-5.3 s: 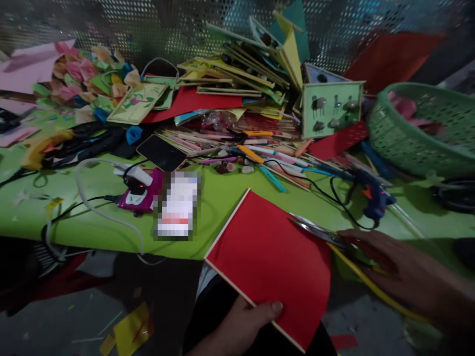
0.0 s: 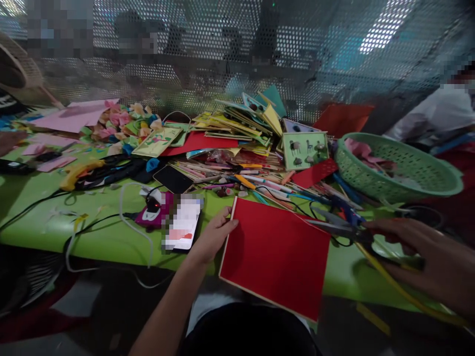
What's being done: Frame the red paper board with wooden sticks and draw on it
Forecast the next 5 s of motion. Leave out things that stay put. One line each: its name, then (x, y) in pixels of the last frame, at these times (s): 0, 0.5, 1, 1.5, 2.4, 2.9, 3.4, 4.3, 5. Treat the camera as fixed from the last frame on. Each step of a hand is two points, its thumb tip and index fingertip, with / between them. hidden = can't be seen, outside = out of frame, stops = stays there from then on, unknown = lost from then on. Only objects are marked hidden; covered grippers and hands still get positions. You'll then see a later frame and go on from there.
red paper board with stick edging: (275, 256) (276, 265) (277, 261) (276, 260) (276, 267) (275, 260) (273, 257) stops
yellow-handled scissors: hidden (346, 240) (348, 239) (345, 237) (335, 237) (335, 234) (341, 198) (305, 193) (288, 191)

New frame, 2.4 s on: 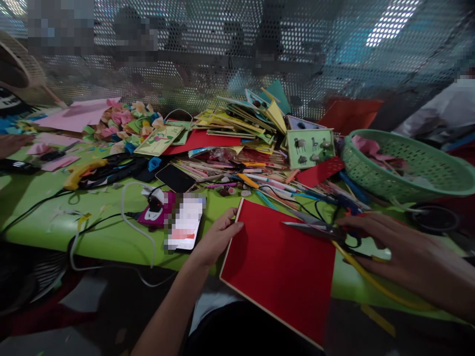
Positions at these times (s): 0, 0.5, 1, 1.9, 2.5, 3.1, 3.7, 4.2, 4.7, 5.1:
red paper board with stick edging: (281, 268) (279, 262) (277, 258) (278, 257) (279, 255) (280, 253) (281, 254) (273, 247) stops
yellow-handled scissors: (341, 238) (341, 235) (349, 198) (310, 192) (293, 190) stops
left hand: (247, 223)/(246, 212) (246, 222)/(245, 212) (246, 221)/(249, 215) (246, 220)/(248, 214) (249, 221)/(250, 215) (249, 221)/(251, 214) (245, 218)/(242, 202) (231, 233)/(235, 220) (216, 281)/(219, 267) (221, 274)/(222, 256)
right hand: (352, 248)/(337, 225) (356, 248)/(336, 223) (345, 209)/(339, 187) (296, 194)/(290, 194) (293, 210)/(298, 216) (291, 205)/(295, 210) unknown

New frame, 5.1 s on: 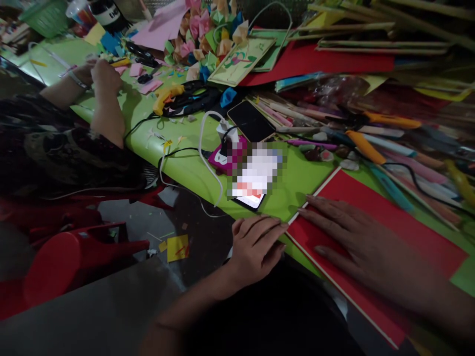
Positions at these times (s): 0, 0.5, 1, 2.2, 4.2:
left hand: (280, 241)/(287, 225) (278, 239)/(287, 227) (272, 237)/(287, 226) (339, 251)/(339, 217) (321, 239)/(338, 220)
right hand: (316, 244)/(300, 210) (315, 245)/(299, 212) (313, 247)/(295, 211) (457, 204)/(428, 204) unknown

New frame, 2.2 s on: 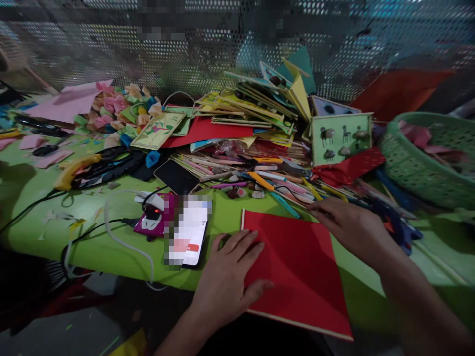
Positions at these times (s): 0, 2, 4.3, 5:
yellow-handled scissors: (313, 188) (313, 188) (311, 174) (314, 190)
blue hot glue gun: (393, 223) hidden outside (339, 223)
left hand: (272, 281)/(265, 246) (261, 272)/(266, 247) (339, 211)/(338, 210) (257, 273)/(257, 253)

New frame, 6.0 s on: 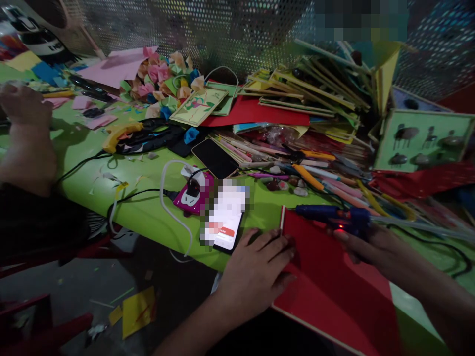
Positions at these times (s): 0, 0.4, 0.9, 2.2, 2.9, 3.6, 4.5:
blue hot glue gun: (340, 220) (339, 219) (339, 220) (348, 224) (348, 224) (358, 228) hidden
right hand: (331, 231)/(351, 254) (330, 231)/(355, 255) (331, 231)/(357, 256) (338, 235)/(367, 262) (339, 234)/(365, 260) (346, 239)/(371, 263) unknown

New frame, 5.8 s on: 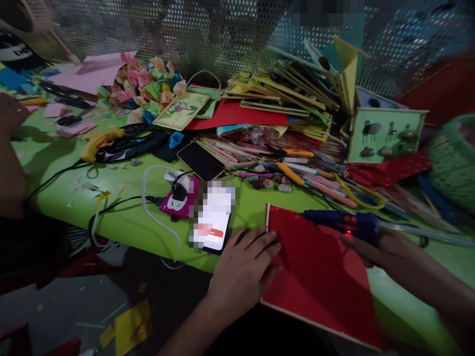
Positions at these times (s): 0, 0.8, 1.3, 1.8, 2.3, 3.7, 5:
blue hot glue gun: (349, 224) (359, 229) (358, 228) (369, 230) (360, 229) (385, 238) hidden
right hand: (339, 236)/(371, 259) (351, 241)/(384, 268) (351, 240)/(382, 267) (360, 243)/(392, 275) (353, 241)/(385, 270) (376, 249)/(408, 282) unknown

